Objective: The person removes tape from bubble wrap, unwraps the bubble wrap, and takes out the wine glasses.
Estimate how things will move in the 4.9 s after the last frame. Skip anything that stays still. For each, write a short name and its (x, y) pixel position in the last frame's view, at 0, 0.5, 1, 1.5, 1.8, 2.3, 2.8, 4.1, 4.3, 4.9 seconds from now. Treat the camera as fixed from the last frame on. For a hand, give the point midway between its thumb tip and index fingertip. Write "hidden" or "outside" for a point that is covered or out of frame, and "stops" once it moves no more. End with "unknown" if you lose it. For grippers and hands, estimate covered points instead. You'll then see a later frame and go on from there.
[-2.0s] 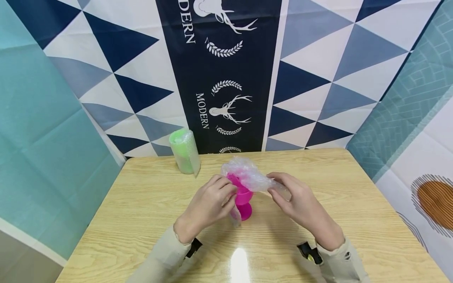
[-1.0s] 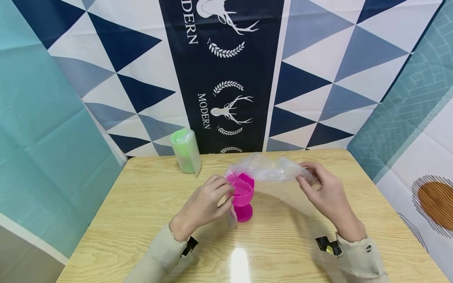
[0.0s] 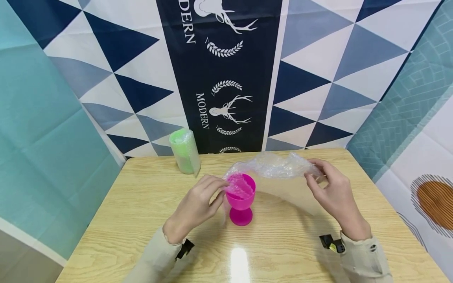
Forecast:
clear bubble wrap sheet: (268, 171) (267, 173) (267, 173) (265, 174) (266, 173) (265, 173) (264, 174) (258, 164) (257, 164) (258, 170)
left hand: (235, 189) (228, 188) (233, 188) (227, 187) (228, 186) (228, 185) (225, 183) (203, 162) (198, 162) (208, 165)
right hand: (316, 169) (317, 169) (311, 171) (318, 169) (318, 169) (317, 169) (321, 168) (323, 153) stops

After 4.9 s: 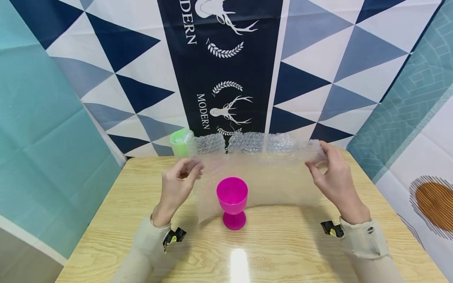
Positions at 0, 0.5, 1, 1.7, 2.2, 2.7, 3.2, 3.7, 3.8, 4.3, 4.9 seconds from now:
clear bubble wrap sheet: (258, 171) (259, 171) (259, 172) (255, 168) (253, 164) (254, 165) (255, 177) (257, 182) stops
left hand: (209, 165) (206, 166) (206, 167) (200, 161) (203, 168) (212, 192) (215, 196) (217, 202) (216, 204) (216, 206) (216, 198)
right hand: (321, 153) (322, 154) (325, 157) (311, 171) (304, 183) (307, 181) (306, 184) (310, 184) (311, 183) (303, 184) (297, 202)

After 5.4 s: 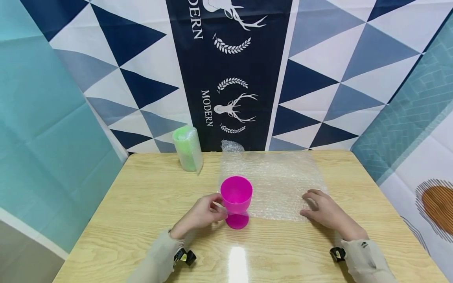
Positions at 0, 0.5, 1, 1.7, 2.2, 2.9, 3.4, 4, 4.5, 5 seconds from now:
pink plastic goblet: (236, 200) (239, 202) (239, 202) (241, 203) (238, 207) (221, 204) (211, 199) (199, 193) (190, 190) (185, 187)
left hand: (235, 209) (246, 209) (250, 212) (252, 212) (246, 216) (229, 213) (221, 209) (210, 203) (203, 200) (197, 196)

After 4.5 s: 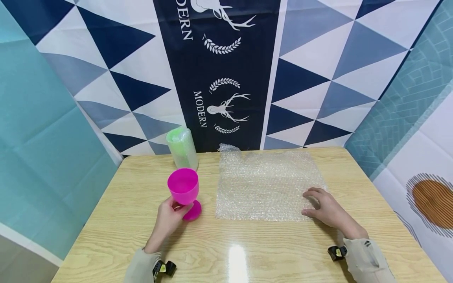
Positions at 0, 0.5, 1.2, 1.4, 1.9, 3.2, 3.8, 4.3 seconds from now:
pink plastic goblet: (185, 193) (180, 189) (175, 184) (173, 182) (171, 179) (166, 173) (167, 172) (164, 168)
left hand: (197, 202) (192, 198) (188, 193) (187, 192) (184, 189) (180, 183) (181, 181) (177, 177)

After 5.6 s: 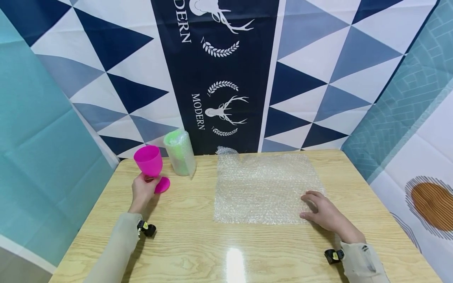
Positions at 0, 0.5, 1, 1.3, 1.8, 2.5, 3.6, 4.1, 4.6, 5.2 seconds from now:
pink plastic goblet: (151, 167) (149, 163) (151, 161) (153, 160) (154, 157) (156, 154) stops
left hand: (164, 175) (163, 171) (165, 169) (165, 168) (167, 166) (168, 163) (169, 161) (168, 163) (165, 162) (156, 175)

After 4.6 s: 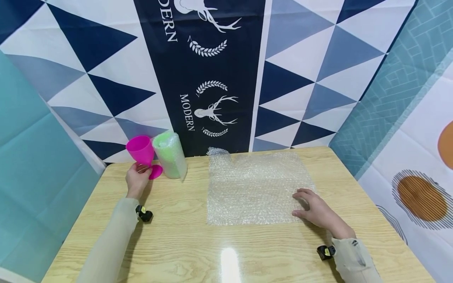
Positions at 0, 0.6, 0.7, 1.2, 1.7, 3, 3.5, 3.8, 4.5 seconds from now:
left hand: (155, 165) (145, 180) (145, 183) (151, 197) (163, 204) (169, 187) (168, 178) (170, 171) (171, 152)

